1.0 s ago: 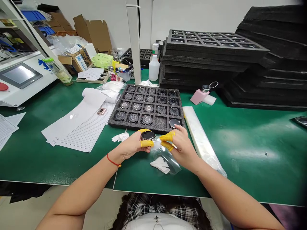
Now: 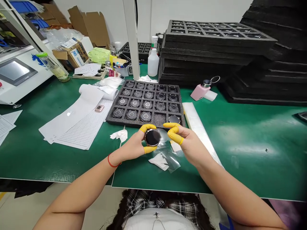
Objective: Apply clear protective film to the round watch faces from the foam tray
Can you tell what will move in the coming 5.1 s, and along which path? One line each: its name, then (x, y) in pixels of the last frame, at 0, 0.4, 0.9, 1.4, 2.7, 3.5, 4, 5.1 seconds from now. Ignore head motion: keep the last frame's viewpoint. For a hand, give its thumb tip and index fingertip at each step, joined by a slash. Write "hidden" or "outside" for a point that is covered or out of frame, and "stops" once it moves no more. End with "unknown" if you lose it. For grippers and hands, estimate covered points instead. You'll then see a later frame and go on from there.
round black watch face: (153, 137) (155, 142) stops
left hand: (157, 147)/(156, 130) (160, 151)/(161, 140) (160, 152)/(161, 136) (159, 152)/(161, 138) (158, 153)/(162, 134) (159, 153)/(160, 137) (160, 153)/(160, 136) (159, 156)/(160, 137)
right hand: (167, 133)/(170, 138) (162, 140)/(165, 144) (162, 140)/(165, 145) (162, 141)/(164, 145) (162, 141)/(165, 145) (162, 141)/(164, 143) (155, 143)/(161, 147) (154, 149)/(152, 145)

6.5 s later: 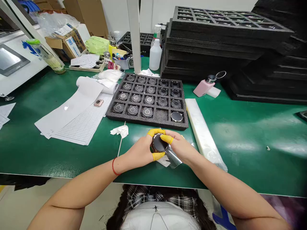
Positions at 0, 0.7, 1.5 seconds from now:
round black watch face: (160, 142) (159, 141) (164, 113)
clear plastic film strip: (173, 158) (173, 160) (187, 150)
left hand: (163, 153)/(163, 135) (163, 153)/(164, 134) (100, 145)/(99, 134)
right hand: (158, 137)/(155, 139) (154, 143)/(153, 138) (163, 112)/(161, 109)

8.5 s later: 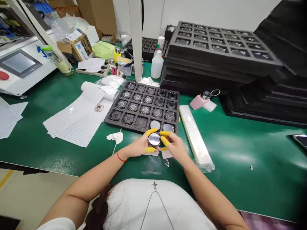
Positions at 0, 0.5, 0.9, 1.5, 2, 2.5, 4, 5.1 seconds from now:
round black watch face: (154, 139) (155, 148) (154, 149) (148, 132) (155, 143) (154, 146) stops
white wiping cloth: (153, 153) (151, 152) (151, 151) (150, 150) (158, 139) (155, 141) (151, 152) (159, 151)
left hand: (158, 151)/(159, 130) (159, 158)/(159, 143) (160, 159)/(158, 148) (153, 143)/(149, 127) (159, 151)/(158, 136) (159, 154)/(158, 138) stops
right hand: (161, 138)/(158, 135) (160, 146)/(153, 140) (159, 148)/(150, 140) (157, 154)/(155, 153) (165, 142)/(162, 143) (161, 146)/(158, 148) (155, 153)/(153, 154) (164, 150)/(162, 153)

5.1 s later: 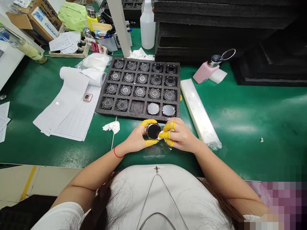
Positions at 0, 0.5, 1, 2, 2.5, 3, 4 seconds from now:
round black watch face: (153, 131) (155, 133) (151, 127) (152, 128) (140, 117) stops
white wiping cloth: (160, 136) (158, 128) (155, 134) (156, 135) (157, 140) stops
left hand: (159, 141)/(156, 124) (159, 142)/(158, 125) (156, 136)/(153, 120) (156, 137)/(154, 121) (150, 124)/(139, 108) stops
right hand: (165, 135)/(163, 138) (164, 131)/(160, 133) (160, 136)/(155, 137) (160, 138)/(157, 140) (163, 143)/(164, 138) (216, 145)/(212, 141) (220, 152)/(210, 150)

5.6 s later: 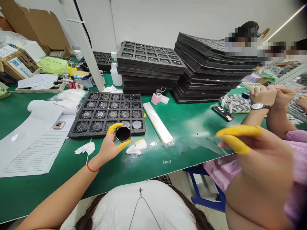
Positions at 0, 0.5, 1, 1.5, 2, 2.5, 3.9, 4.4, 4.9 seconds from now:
round black watch face: (123, 134) (119, 121) (132, 116) (127, 114) (127, 118) (125, 116) (137, 127) stops
clear plastic film strip: (198, 142) (139, 125) (142, 129) (137, 131) (137, 131) (135, 129) (152, 131) stops
left hand: (131, 141)/(122, 126) (129, 127)/(113, 110) (142, 124)/(130, 106) (134, 121)/(126, 108) (134, 123)/(128, 112) (133, 119)/(125, 111) (143, 133)/(139, 118) (143, 136)/(140, 119) (143, 136)/(140, 119)
right hand: (220, 136)/(223, 133) (133, 110)/(137, 109) (148, 103)/(140, 108) (140, 125)/(136, 109) (140, 125)/(139, 124) (143, 124)/(142, 128) (142, 120)/(144, 123) stops

